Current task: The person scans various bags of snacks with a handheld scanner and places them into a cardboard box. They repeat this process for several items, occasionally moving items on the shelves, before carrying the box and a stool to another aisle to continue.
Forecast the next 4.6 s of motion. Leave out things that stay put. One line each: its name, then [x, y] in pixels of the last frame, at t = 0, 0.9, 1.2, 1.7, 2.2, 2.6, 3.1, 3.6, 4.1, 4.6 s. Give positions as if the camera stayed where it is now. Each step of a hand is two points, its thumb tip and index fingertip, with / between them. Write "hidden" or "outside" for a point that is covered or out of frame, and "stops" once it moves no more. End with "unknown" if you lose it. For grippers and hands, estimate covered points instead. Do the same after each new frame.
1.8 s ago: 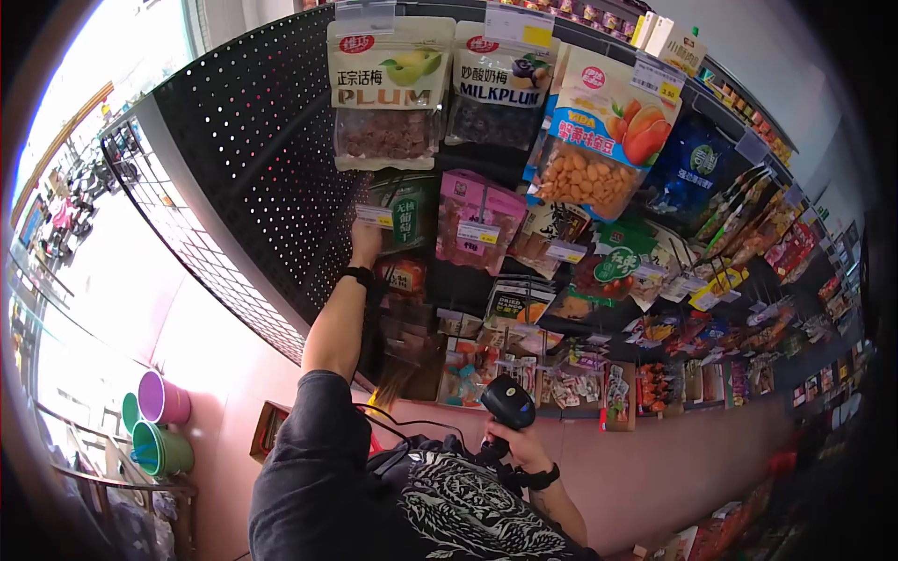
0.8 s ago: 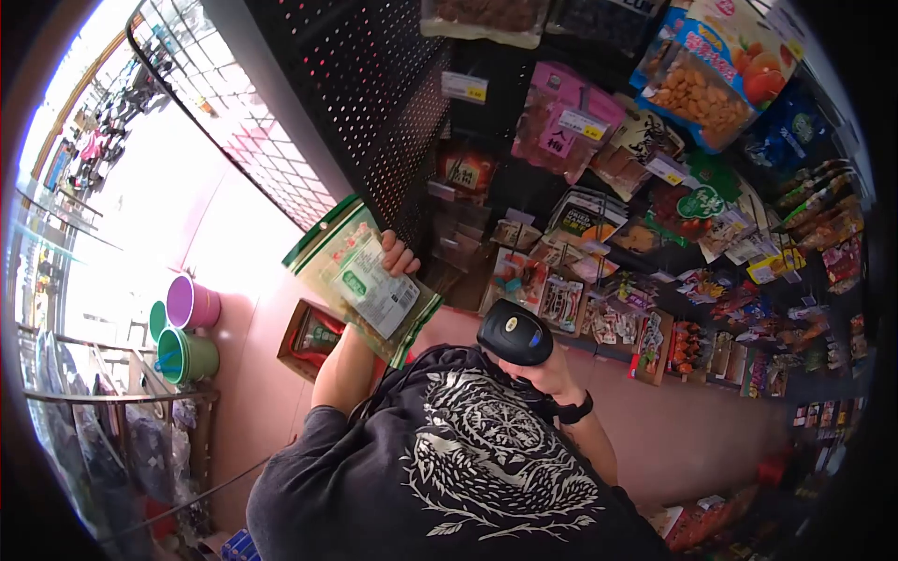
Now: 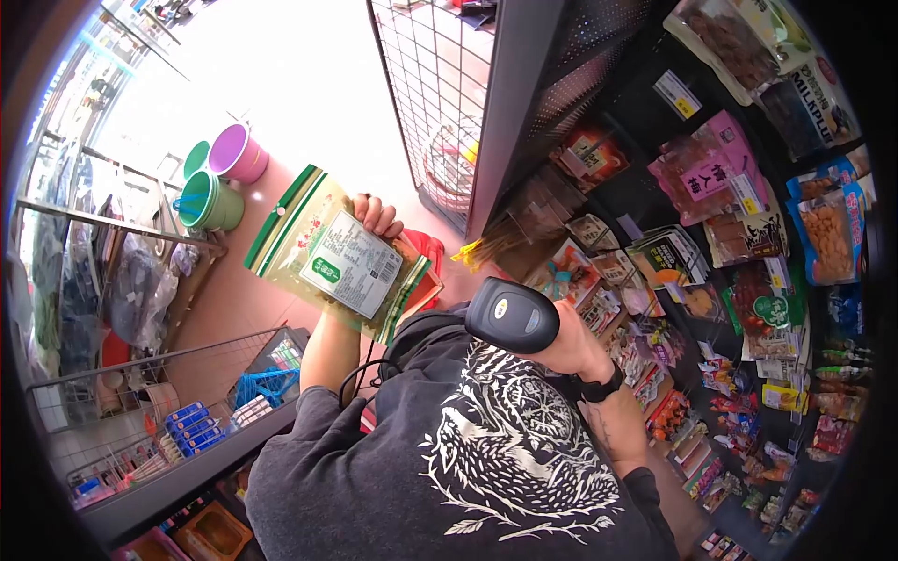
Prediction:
black handheld barcode scanner: [511, 317] [536, 307] [549, 303] [575, 298] [581, 297] [574, 297] [564, 296] [585, 294] [579, 290] [534, 310]
green raisin bag: [338, 255] [344, 231] [360, 238] [368, 247] [368, 247] [368, 247] [368, 247] [368, 247] [379, 245] [384, 253]
red plastic bag: [391, 251] [391, 251] [391, 251] [412, 262] [388, 255] [387, 259] [390, 277] [396, 277] stops
left hand: [349, 203]/[359, 222] [327, 247]/[332, 247] [371, 260]/[366, 262] [412, 281]/[406, 286] [404, 286]/[375, 264] [400, 274]/[394, 272] [432, 280]/[415, 273] [421, 274]/[423, 280] [385, 259]/[381, 259] [376, 250]/[368, 243]
right hand: [511, 350]/[512, 321] [521, 334]/[527, 305] [530, 334]/[533, 309] [558, 325]/[558, 320] [562, 318]/[560, 309] unknown

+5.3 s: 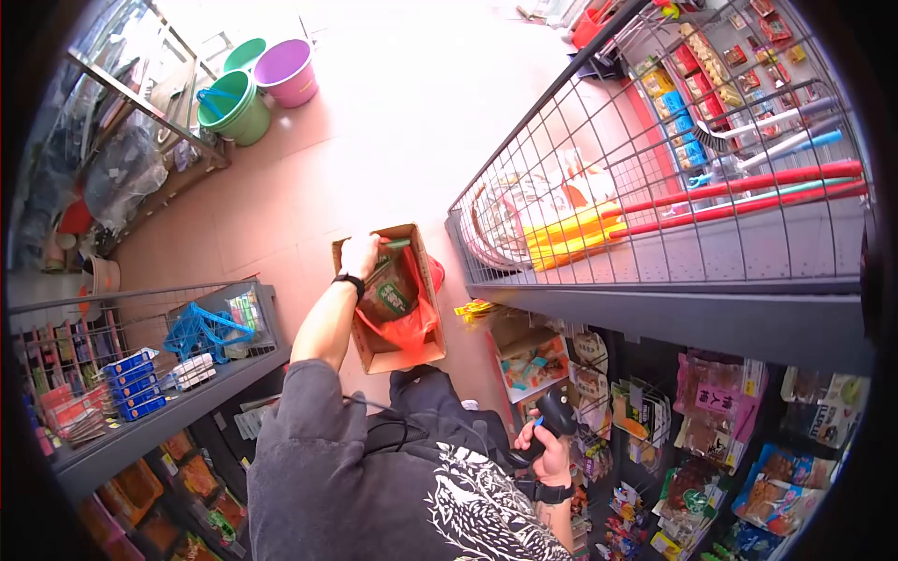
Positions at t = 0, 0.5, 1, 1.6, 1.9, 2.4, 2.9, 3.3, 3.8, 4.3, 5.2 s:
black handheld barcode scanner: [554, 417] [558, 417] [551, 411] [569, 435] [573, 449] [567, 450] [567, 440] [580, 454] [608, 515] [624, 527] [588, 526]
green raisin bag: [389, 288] [382, 269] [396, 253] [402, 286] [393, 264] [393, 255] [384, 257] stops
red plastic bag: [401, 323] [405, 295] [401, 299] [401, 299] [401, 299] [401, 299] [404, 311] [422, 356] stops
pink plum snack bag: [718, 394] [718, 394] [718, 394] [718, 394] [718, 394] [718, 394] [718, 394] [718, 394] [724, 397] [697, 446] [559, 527]
left hand: [377, 244]/[375, 244] [371, 270]/[370, 263] [382, 254]/[383, 252] [404, 323]/[402, 306] [406, 290]/[387, 268] [378, 262]/[376, 245] [369, 247]/[373, 242] [452, 305]/[452, 302] [715, 376]/[724, 360] [715, 414]/[708, 414] [578, 494]/[578, 494]
right hand: [539, 428]/[533, 413] [542, 430]/[537, 417] [537, 423]/[532, 411] [550, 450]/[547, 434] [554, 462]/[552, 450] [547, 461]/[547, 446] [549, 453]/[547, 438] [560, 467]/[561, 453] [587, 523]/[596, 512] [608, 537]/[611, 527] [573, 546]/[583, 521]

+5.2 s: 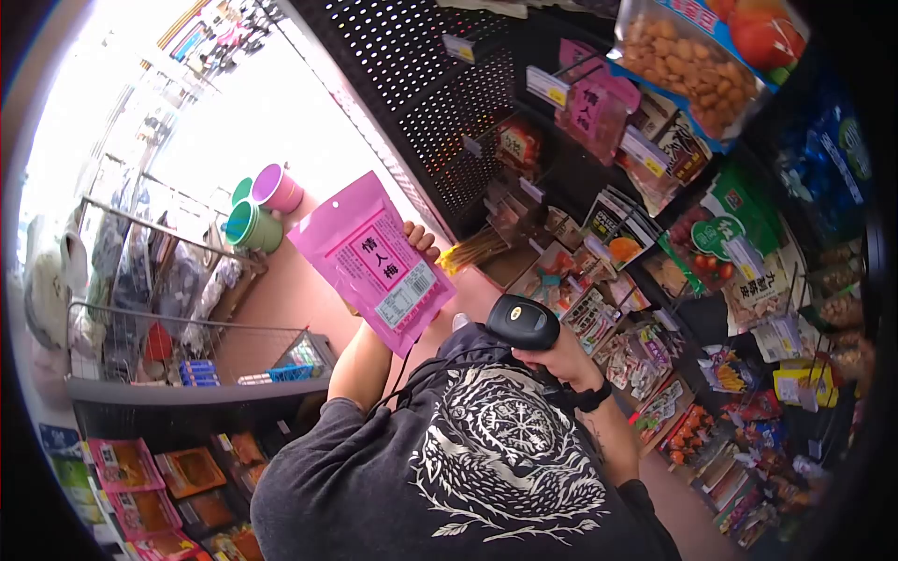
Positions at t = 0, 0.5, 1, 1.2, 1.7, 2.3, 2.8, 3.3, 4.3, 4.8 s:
black handheld barcode scanner: [522, 323] [487, 290] [457, 238] [439, 236] [459, 254] [586, 332] [592, 333] [582, 327] [394, 274] [408, 268]
pink plum snack bag: [372, 261] [326, 296] [321, 244] [347, 244] [351, 243] [351, 243] [351, 243] [351, 243] [351, 243] hidden
pink plum snack bag: [592, 101] [592, 101] [592, 101] [592, 101] [592, 101] [590, 107] [546, 136] [496, 195] [312, 271] [347, 244]
left hand: [396, 235]/[405, 240] [308, 309]/[317, 303] [304, 255]/[308, 258] [325, 256]/[324, 257] [431, 216]/[437, 213] [563, 95]/[560, 87] [511, 93]/[515, 94] [464, 152]/[471, 153] [289, 264]/[294, 259] [321, 254]/[326, 255]
right hand: [513, 358]/[515, 320] [483, 321]/[479, 301] [445, 263]/[449, 260] [427, 258]/[432, 257] [436, 279]/[445, 252] [555, 356]/[578, 316] [573, 365]/[577, 329] [565, 357]/[567, 328] [393, 300]/[391, 278] [394, 294]/[407, 273]

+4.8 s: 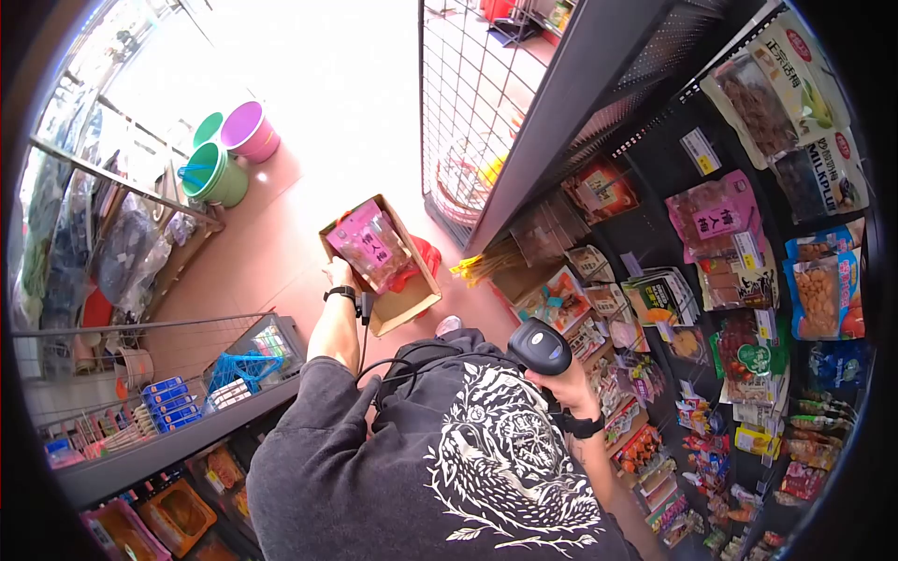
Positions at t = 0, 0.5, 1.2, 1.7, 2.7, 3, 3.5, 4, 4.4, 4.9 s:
black handheld barcode scanner: [539, 348] [593, 369] [675, 420] [643, 391] [503, 366] [500, 339] [551, 351] [638, 399] [670, 444] [673, 427]
pink plum snack bag: [716, 219] [716, 219] [709, 240] [714, 300] [364, 350] [351, 273] [389, 255] [417, 276] stops
cream hawthorn snack bag: [738, 276] [738, 276] [738, 276] [738, 276] [738, 276] [738, 276] [738, 276] [738, 276] [734, 279] [725, 333]
left hand: [337, 252]/[340, 253] [583, 276]/[583, 270] [699, 206]/[701, 198] [717, 244]/[705, 241] [352, 284]/[356, 299] [297, 253]/[318, 245] [383, 259]/[367, 253] [709, 292]/[711, 275] [728, 265]/[728, 253] [732, 300]/[730, 297]
right hand: [526, 379]/[530, 348] [577, 397]/[583, 368] [659, 433]/[666, 419] [629, 414]/[633, 393] [507, 396]/[499, 368] [494, 370]/[491, 344] [537, 376]/[544, 349] [619, 417]/[624, 403] [654, 451]/[663, 441] [657, 440]/[660, 429]

